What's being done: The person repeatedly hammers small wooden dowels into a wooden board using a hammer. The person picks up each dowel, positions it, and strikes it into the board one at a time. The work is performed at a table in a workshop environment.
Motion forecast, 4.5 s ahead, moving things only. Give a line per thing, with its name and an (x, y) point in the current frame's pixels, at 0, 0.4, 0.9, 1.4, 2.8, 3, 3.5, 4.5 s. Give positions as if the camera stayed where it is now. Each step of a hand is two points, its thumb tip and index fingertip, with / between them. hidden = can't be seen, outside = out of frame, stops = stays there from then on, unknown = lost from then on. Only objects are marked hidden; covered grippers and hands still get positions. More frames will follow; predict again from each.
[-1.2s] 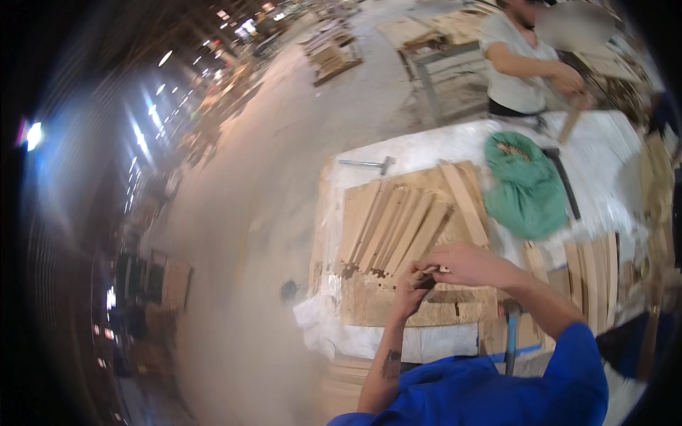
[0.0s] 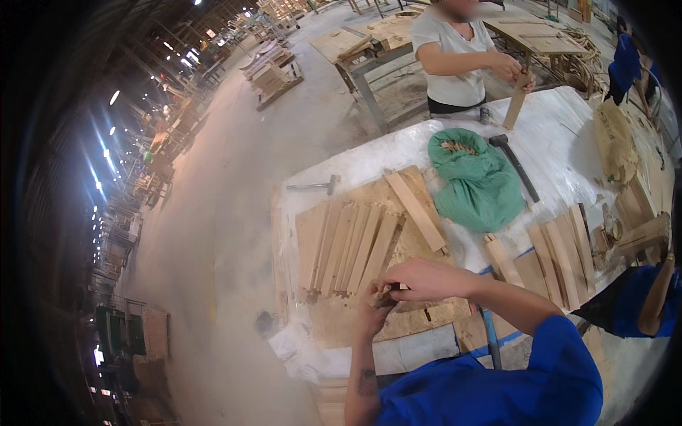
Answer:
wooden slat with dowel holes: (388, 294) (392, 295) (391, 295) (425, 295) (398, 277) (400, 275) (400, 273) (391, 280)
left hand: (399, 297)/(391, 288) (400, 301)/(395, 284) (402, 299)/(396, 289) (436, 300)/(431, 287) (392, 280)/(393, 263) (393, 277)/(398, 266) (394, 273)/(396, 266) (378, 286)/(381, 281)
right hand: (394, 296)/(385, 289) (399, 297)/(390, 287) (401, 293)/(394, 285) (434, 291)/(431, 284) (393, 288)/(397, 274) (394, 284)/(397, 271) (396, 284)/(401, 272) (392, 286)/(392, 270)

